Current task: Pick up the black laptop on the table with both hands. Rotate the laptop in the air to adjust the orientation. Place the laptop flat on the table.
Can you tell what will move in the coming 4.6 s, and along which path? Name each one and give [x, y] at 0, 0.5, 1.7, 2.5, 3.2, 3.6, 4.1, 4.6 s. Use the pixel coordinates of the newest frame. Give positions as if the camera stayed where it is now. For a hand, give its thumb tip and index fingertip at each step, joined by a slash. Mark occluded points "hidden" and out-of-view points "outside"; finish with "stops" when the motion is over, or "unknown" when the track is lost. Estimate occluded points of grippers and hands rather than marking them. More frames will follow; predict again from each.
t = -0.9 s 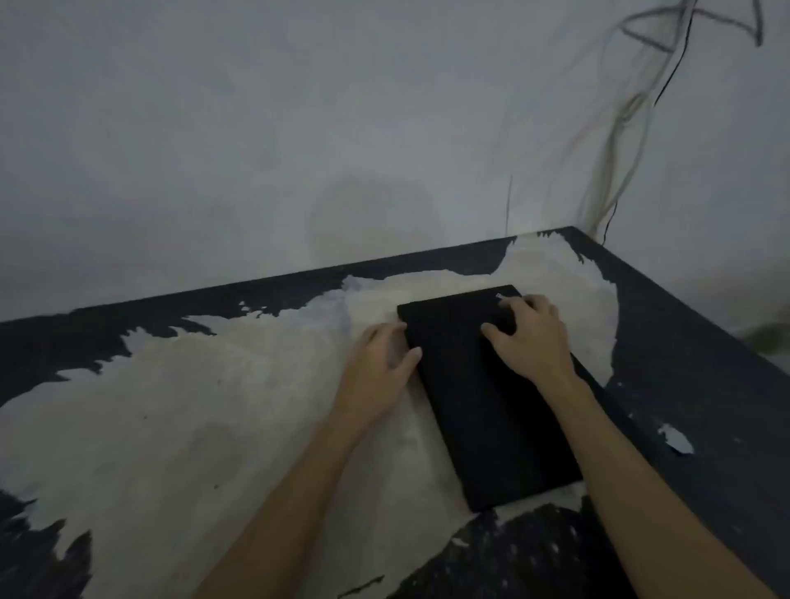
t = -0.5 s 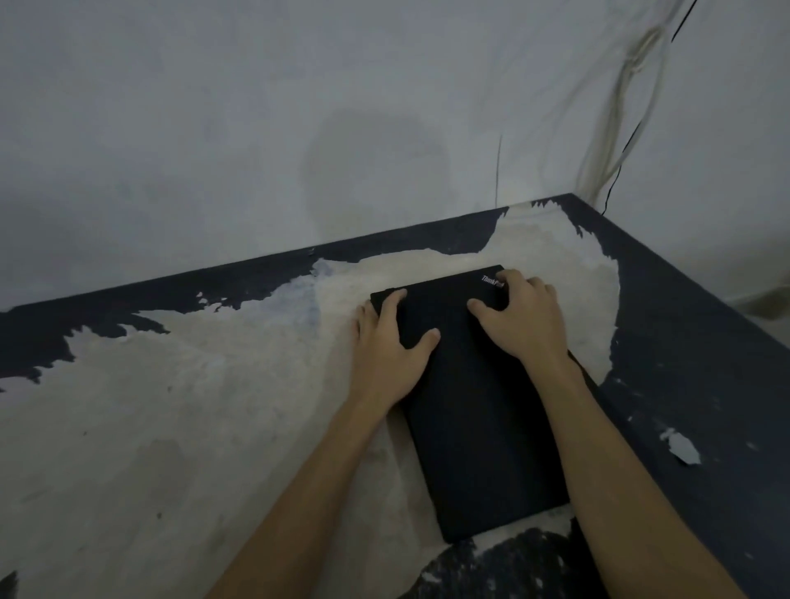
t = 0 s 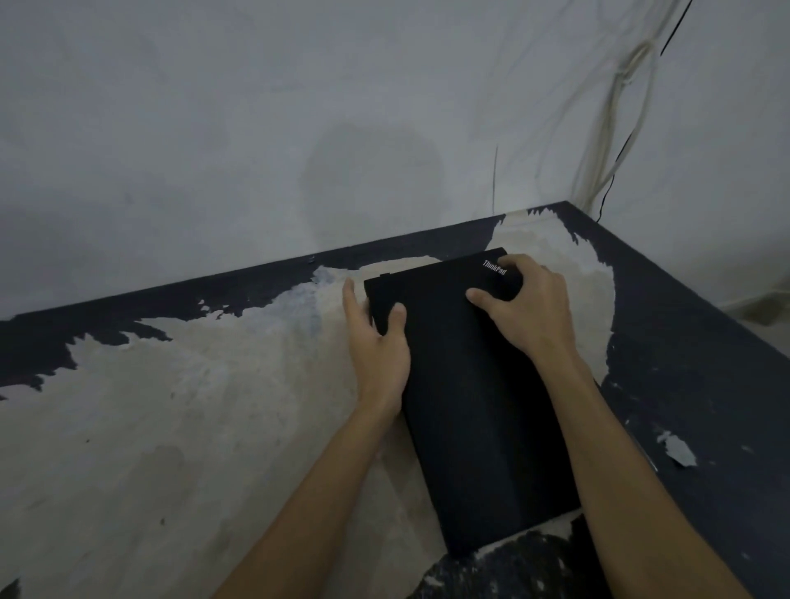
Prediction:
black ThinkPad laptop: [476, 383] [431, 379] [217, 361] [278, 295] [157, 286] [125, 305] [161, 321] [205, 347]
left hand: [398, 306]/[350, 277] [332, 280]/[326, 267] [114, 345]/[132, 323] [197, 331]/[126, 298] [55, 335]/[5, 300] [13, 353]/outside [38, 358]/outside [94, 359]/[59, 313]
right hand: [469, 287]/[500, 261] [430, 283]/[465, 245] [316, 283]/[301, 297] [371, 293]/[362, 293] [241, 294]/[273, 279] [235, 303]/[255, 292] [251, 307]/[293, 247] [281, 311]/[319, 260]

